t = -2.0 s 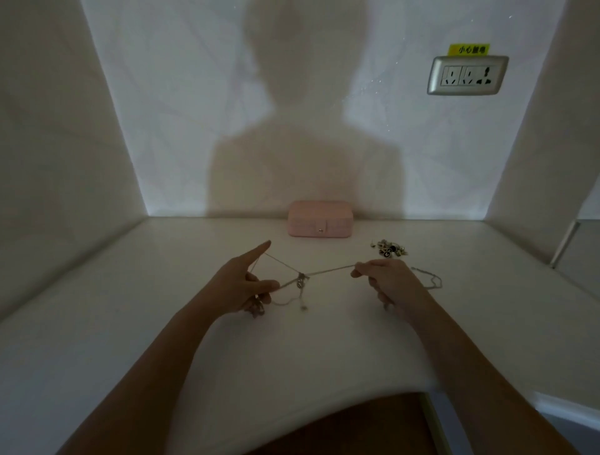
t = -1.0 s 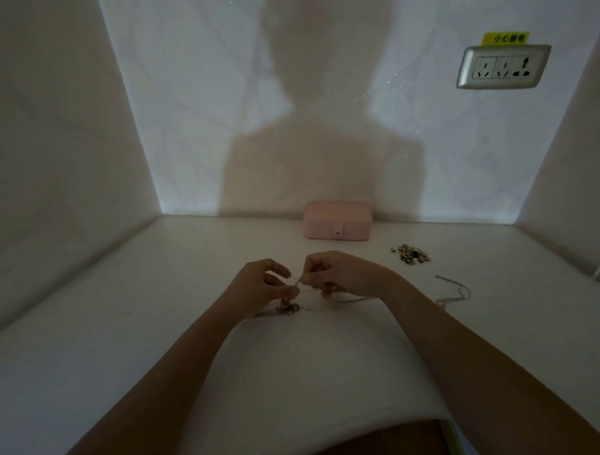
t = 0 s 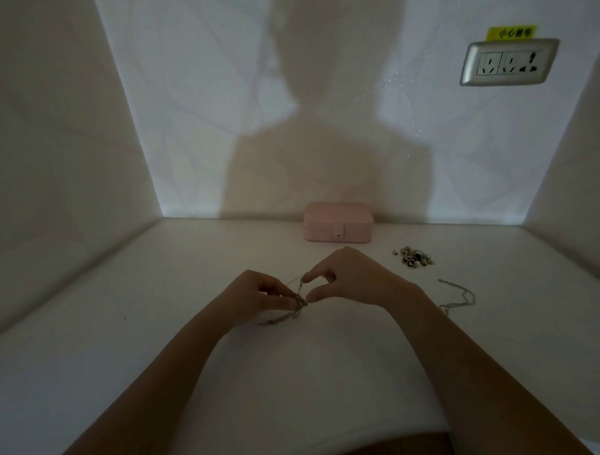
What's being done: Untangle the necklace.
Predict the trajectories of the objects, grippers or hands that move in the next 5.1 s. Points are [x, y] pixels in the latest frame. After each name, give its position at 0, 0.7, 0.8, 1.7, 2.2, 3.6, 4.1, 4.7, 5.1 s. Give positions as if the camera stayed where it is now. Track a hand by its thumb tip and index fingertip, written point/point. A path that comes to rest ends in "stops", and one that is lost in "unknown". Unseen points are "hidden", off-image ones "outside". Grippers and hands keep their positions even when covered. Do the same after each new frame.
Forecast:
tangled necklace chains: [297, 305] [288, 305] [288, 307] [298, 303] [301, 299] [296, 298] [301, 307] [274, 288] [268, 276]
left hand: [298, 302]/[298, 299] [300, 283]/[290, 305] [299, 287]/[299, 296] [290, 289]/[299, 292] [296, 279]/[301, 287] [279, 300]/[297, 278] [279, 273]/[292, 270] [262, 256]/[259, 254] [247, 240]/[257, 263]
right hand: [302, 296]/[299, 278] [294, 299]/[297, 295] [295, 299]/[296, 294] [297, 308]/[301, 291] [298, 286]/[295, 284] [309, 251]/[312, 250] [316, 248]/[305, 265] [329, 278]/[332, 272] [339, 222]/[341, 247]

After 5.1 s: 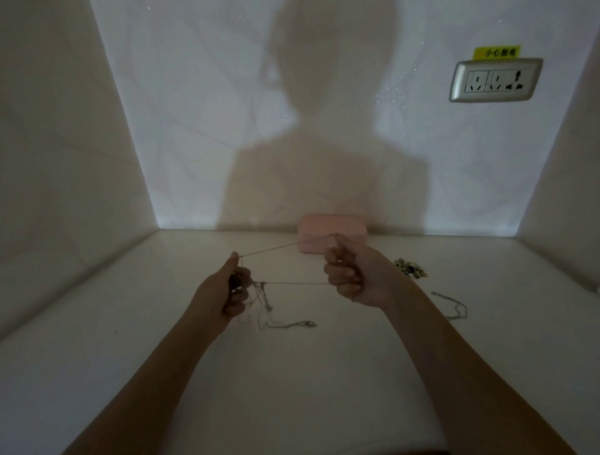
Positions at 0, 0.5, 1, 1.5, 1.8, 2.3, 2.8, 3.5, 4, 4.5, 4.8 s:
tangled necklace chains: [260, 289] [283, 312] [297, 305] [302, 300] [298, 307] [292, 312] [296, 295] [287, 277] [283, 272] [275, 332] [275, 285]
left hand: [240, 252]/[249, 276] [264, 307]/[253, 330] [214, 335]/[198, 307] [282, 291]/[293, 276] [297, 307]/[300, 299] [287, 301]/[285, 299] [289, 281]/[288, 283] [254, 242]/[250, 263] [227, 248]/[239, 228] [210, 270]/[270, 319] [183, 247]/[251, 263]
right hand: [332, 236]/[332, 260] [387, 212]/[362, 231] [373, 241]/[357, 255] [340, 278]/[334, 270] [302, 297]/[298, 292] [291, 300]/[290, 299] [293, 276]/[296, 265] [318, 247]/[320, 243] [331, 220]/[315, 251] [388, 208]/[353, 218] [371, 244]/[374, 266]

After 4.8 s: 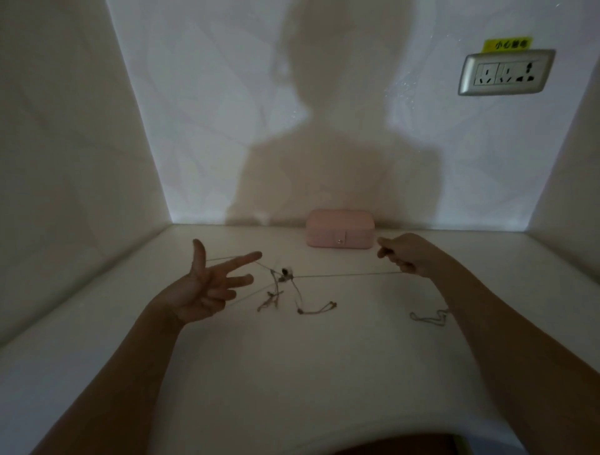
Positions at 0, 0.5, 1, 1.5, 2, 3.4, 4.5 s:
tangled necklace chains: [284, 277] [295, 322] [282, 329] [262, 333] [260, 331] [265, 307] [266, 293]
left hand: [198, 239]/[261, 255] [241, 337]/[267, 339] [224, 343]/[261, 356] [221, 355]/[237, 366] [180, 337]/[185, 346] [267, 294]/[266, 287] [264, 263]/[271, 284]
right hand: [378, 238]/[381, 259] [345, 267]/[350, 261] [297, 327]/[300, 319] [281, 316]/[287, 308] [257, 326]/[260, 325] [267, 295]/[267, 275] [269, 272]/[270, 283]

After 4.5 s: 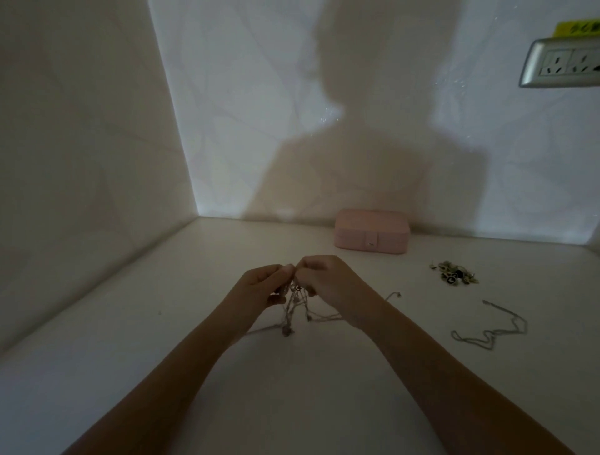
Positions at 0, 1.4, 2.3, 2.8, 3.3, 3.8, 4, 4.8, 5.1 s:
tangled necklace chains: [295, 298] [285, 303] [294, 303] [290, 306] [298, 312] [297, 309] [297, 310] [289, 306] [289, 304]
left hand: [294, 265]/[300, 288] [281, 267]/[273, 295] [278, 259]/[299, 281] [295, 276]/[302, 290] [272, 261]/[275, 273] [301, 279]/[304, 288] [303, 286]/[305, 288] [288, 270]/[293, 274] [290, 272]/[294, 278]
right hand: [298, 275]/[299, 287] [285, 289]/[278, 271] [298, 274]/[292, 270] [321, 245]/[318, 253] [313, 259]/[314, 262] [301, 276]/[297, 275] [303, 274]/[298, 272] [305, 257]/[302, 264] [299, 273]/[313, 269]

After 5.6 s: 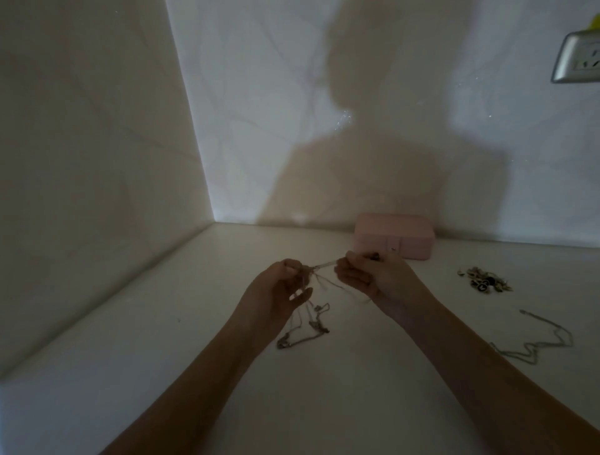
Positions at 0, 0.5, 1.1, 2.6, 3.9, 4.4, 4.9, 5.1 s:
tangled necklace chains: [307, 314] [291, 325] [283, 320] [314, 266] [285, 288] [343, 305] [296, 316] [296, 318]
necklace with dark pendant: hidden hidden [389, 305] [392, 307] [419, 303] [400, 318] [394, 315] [392, 333]
left hand: [300, 278]/[300, 276] [254, 260]/[252, 261] [289, 267]/[300, 276] [255, 244]/[239, 279] [187, 275]/[205, 280] [342, 286]/[350, 276] [279, 272]/[294, 281] [271, 280]/[289, 286]
right hand: [346, 255]/[343, 260] [399, 245]/[404, 241] [383, 278]/[382, 279] [386, 239]/[406, 260] [389, 256]/[390, 266] [355, 268]/[339, 278] [350, 270]/[333, 275] [349, 281]/[342, 288]

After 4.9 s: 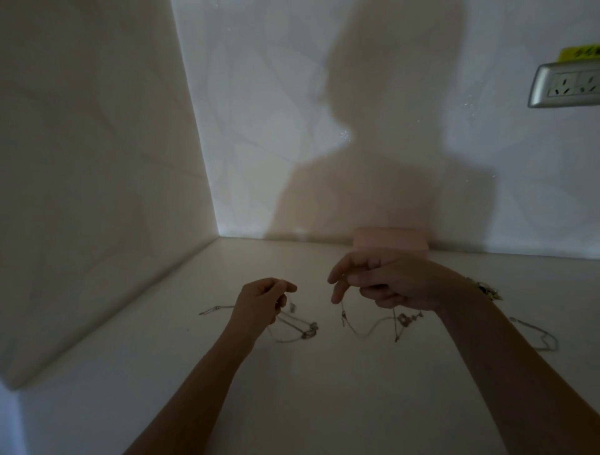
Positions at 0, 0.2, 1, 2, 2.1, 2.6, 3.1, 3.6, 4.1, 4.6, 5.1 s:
tangled necklace chains: [298, 324] [299, 326] [251, 331] [279, 320] [288, 323] [260, 318] [235, 319] [245, 314] [218, 357] [211, 354] [212, 357]
necklace with dark pendant: [389, 322] [388, 340] [378, 336] stops
thin fine chain necklace: hidden hidden [314, 266] [346, 323] [346, 325] [311, 292] [291, 289] [295, 288] [324, 274] [336, 274] [316, 317]
left hand: [282, 283]/[296, 291] [275, 290]/[292, 296] [281, 273]/[265, 296] [289, 303]/[297, 292] [292, 310]/[300, 309] [255, 316]/[247, 325] [241, 325]/[232, 327] [233, 313]/[238, 321] [207, 300]/[209, 318] [216, 293]/[226, 298] [228, 286]/[239, 295]
right hand: [347, 280]/[332, 284] [347, 290]/[341, 296] [351, 251]/[349, 268] [433, 265]/[401, 260] [442, 266]/[410, 258] [360, 259]/[348, 262] [340, 259]/[334, 270] [338, 261]/[344, 270] [335, 263]/[335, 266] [347, 244]/[341, 246] [294, 289]/[287, 292]

